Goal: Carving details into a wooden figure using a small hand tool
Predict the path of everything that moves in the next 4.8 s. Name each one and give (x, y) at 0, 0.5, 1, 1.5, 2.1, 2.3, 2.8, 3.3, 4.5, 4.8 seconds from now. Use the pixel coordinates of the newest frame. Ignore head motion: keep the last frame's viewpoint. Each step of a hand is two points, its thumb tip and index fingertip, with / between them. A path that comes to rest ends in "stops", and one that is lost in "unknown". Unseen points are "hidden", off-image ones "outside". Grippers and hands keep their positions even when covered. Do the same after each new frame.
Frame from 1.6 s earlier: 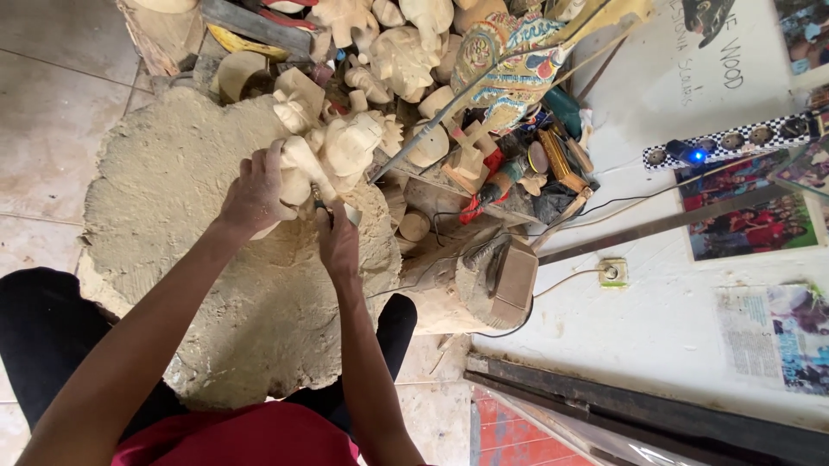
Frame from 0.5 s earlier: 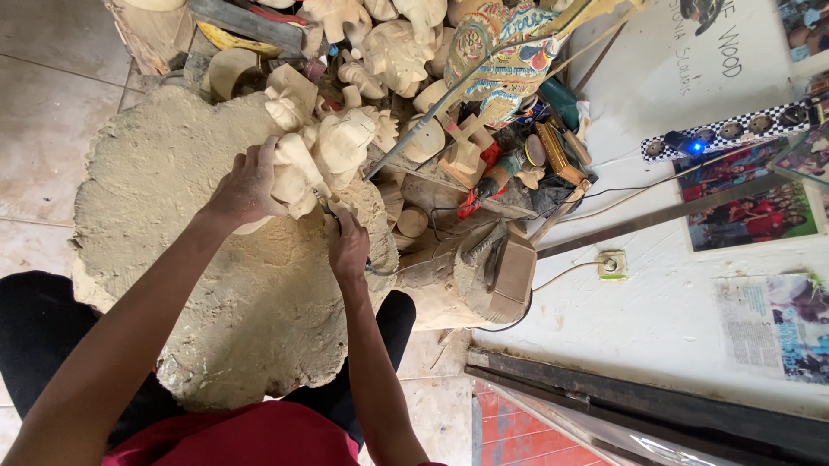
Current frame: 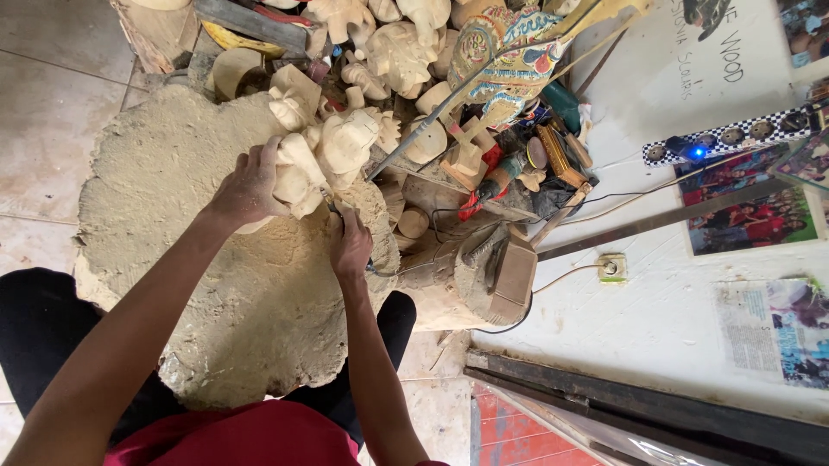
black corded rotary carving tool: (345, 225) (337, 225) (340, 224) (335, 223) (334, 212) (332, 209) (334, 221) (326, 223) (321, 231) (319, 232)
right hand: (330, 214)/(333, 206) (323, 211)/(328, 209) (326, 211)/(332, 210) (322, 209)/(324, 209) (317, 195)/(317, 185) (314, 190)/(314, 179) (319, 205)/(323, 202) (312, 209)/(317, 209) (311, 214)/(314, 216) (309, 215)/(314, 217)

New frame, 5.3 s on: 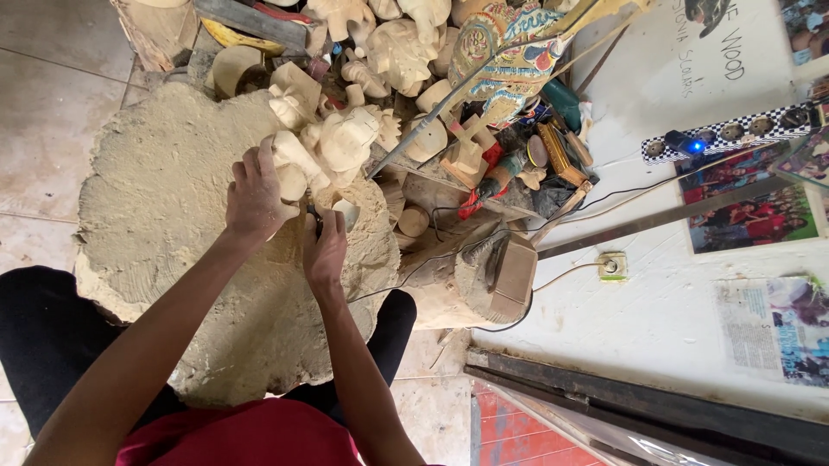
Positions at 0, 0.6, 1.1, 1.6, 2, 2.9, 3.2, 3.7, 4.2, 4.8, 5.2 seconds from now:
pale carved wooden figure: (288, 179) (286, 179) (285, 180) (285, 180) (282, 179) (278, 175) (278, 176) (275, 170) (266, 172) (271, 170) (288, 176)
black corded rotary carving tool: (319, 230) (317, 232) (318, 232) (320, 230) (318, 232) (322, 232) (323, 234) (342, 244) (370, 214) (381, 208) (368, 209)
left hand: (292, 209)/(268, 137) (291, 209)/(263, 140) (291, 209)/(261, 138) (292, 211)/(261, 139) (290, 208)/(256, 137) (290, 198)/(244, 132) (290, 198)/(244, 133) (284, 212)/(243, 139) (260, 222)/(232, 162) (282, 163)/(255, 123) (308, 186)/(303, 140)
right hand: (311, 214)/(314, 218) (308, 216)/(312, 219) (310, 214)/(314, 214) (312, 213)/(315, 213) (307, 216)/(311, 215) (310, 219)/(313, 215) (313, 216)/(316, 211) (353, 214)/(342, 214) (359, 213)/(380, 196) (368, 214)/(378, 196) (354, 230)/(376, 195)

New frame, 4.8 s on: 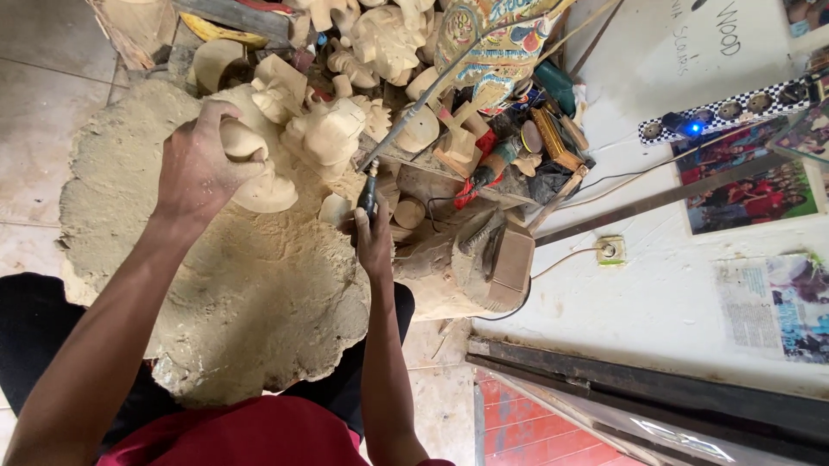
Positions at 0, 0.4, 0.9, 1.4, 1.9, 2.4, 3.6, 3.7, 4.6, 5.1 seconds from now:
pale carved wooden figure: (255, 166) (273, 171) (271, 169) (271, 170) (269, 162) (272, 162) (273, 174) (271, 175) (276, 201) (268, 199)
black corded rotary carving tool: (368, 201) (352, 194) (341, 192) (317, 210) (336, 215) stops
small piece of sandpaper: (334, 210) (334, 210) (334, 210) (334, 210) (334, 210) (347, 194) (362, 209) (367, 207) (310, 171) (277, 180)
left hand: (266, 158)/(236, 118) (294, 181)/(287, 133) (294, 176)/(293, 134) (287, 182)/(282, 127) (291, 161)/(262, 114) (299, 164)/(262, 106) (287, 156)/(245, 120) (277, 144)/(233, 126) (285, 188)/(267, 180) (273, 229)/(251, 161)
right hand: (358, 207)/(368, 189) (345, 225)/(366, 188) (346, 234)/(372, 184) (330, 238)/(336, 209) (355, 208)/(358, 195) (361, 193)/(360, 182) (375, 210)/(374, 209) (376, 204)/(375, 204) (314, 180)/(314, 183) (268, 193)/(270, 176)

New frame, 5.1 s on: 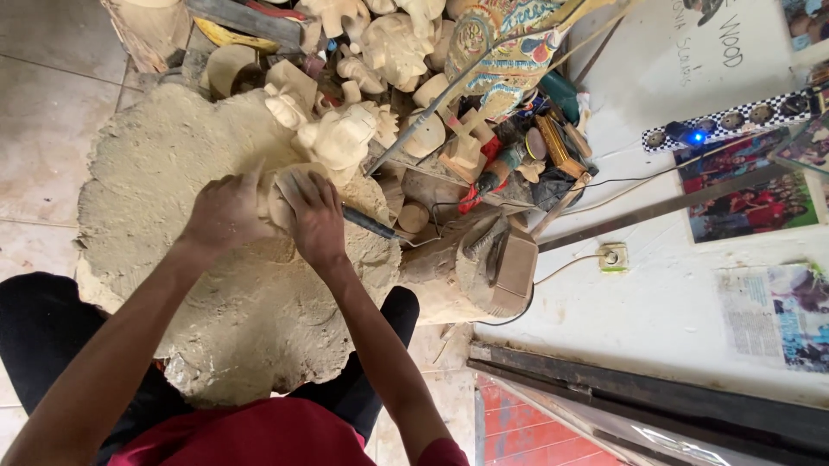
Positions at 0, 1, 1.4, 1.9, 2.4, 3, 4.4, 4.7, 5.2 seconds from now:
small piece of sandpaper: (293, 186) (308, 196) (342, 187) (297, 196) (313, 191) (298, 193) (318, 178) (322, 185) (309, 199)
left hand: (282, 233)/(262, 166) (295, 225)/(280, 173) stops
right hand: (279, 198)/(281, 181) (293, 203)/(287, 194) (331, 185)/(333, 182) (282, 203)/(277, 193) (290, 195)/(287, 188) (306, 200)/(303, 196) (302, 176)/(307, 171) (311, 189)/(315, 183) (292, 203)/(288, 197)

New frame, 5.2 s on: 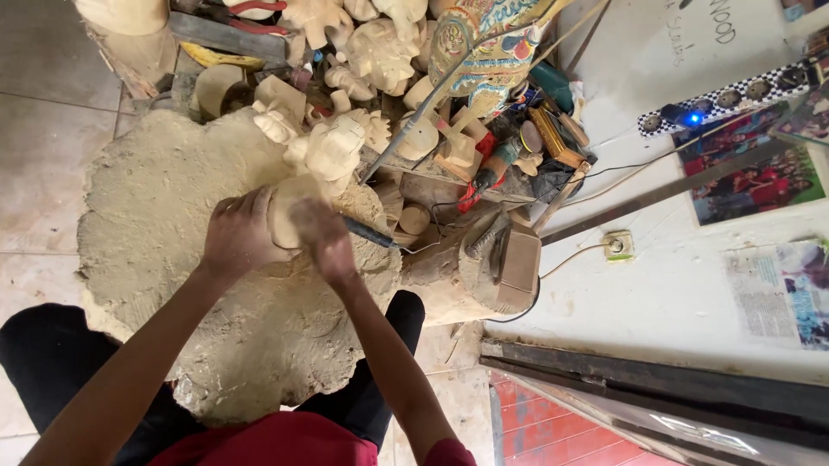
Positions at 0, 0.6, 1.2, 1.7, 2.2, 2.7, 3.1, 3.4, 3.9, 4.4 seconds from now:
small piece of sandpaper: (306, 211) (333, 199) (287, 201) (306, 198) (293, 208) (292, 201) (309, 197) (332, 191) (329, 195) (302, 211)
left hand: (295, 243)/(272, 187) (291, 252)/(274, 186) (290, 241)/(272, 188) (290, 250)/(278, 188) (294, 255)/(278, 191) (286, 225)/(279, 189) (291, 251)/(280, 192) stops
right hand: (289, 216)/(285, 210) (327, 198)/(330, 185) (283, 214)/(279, 199) (295, 202)/(293, 193) (290, 225)/(286, 216) (279, 224)/(280, 204) (298, 204)/(298, 191) (319, 183)/(315, 180) (280, 228)/(274, 212) (292, 224)/(289, 206)

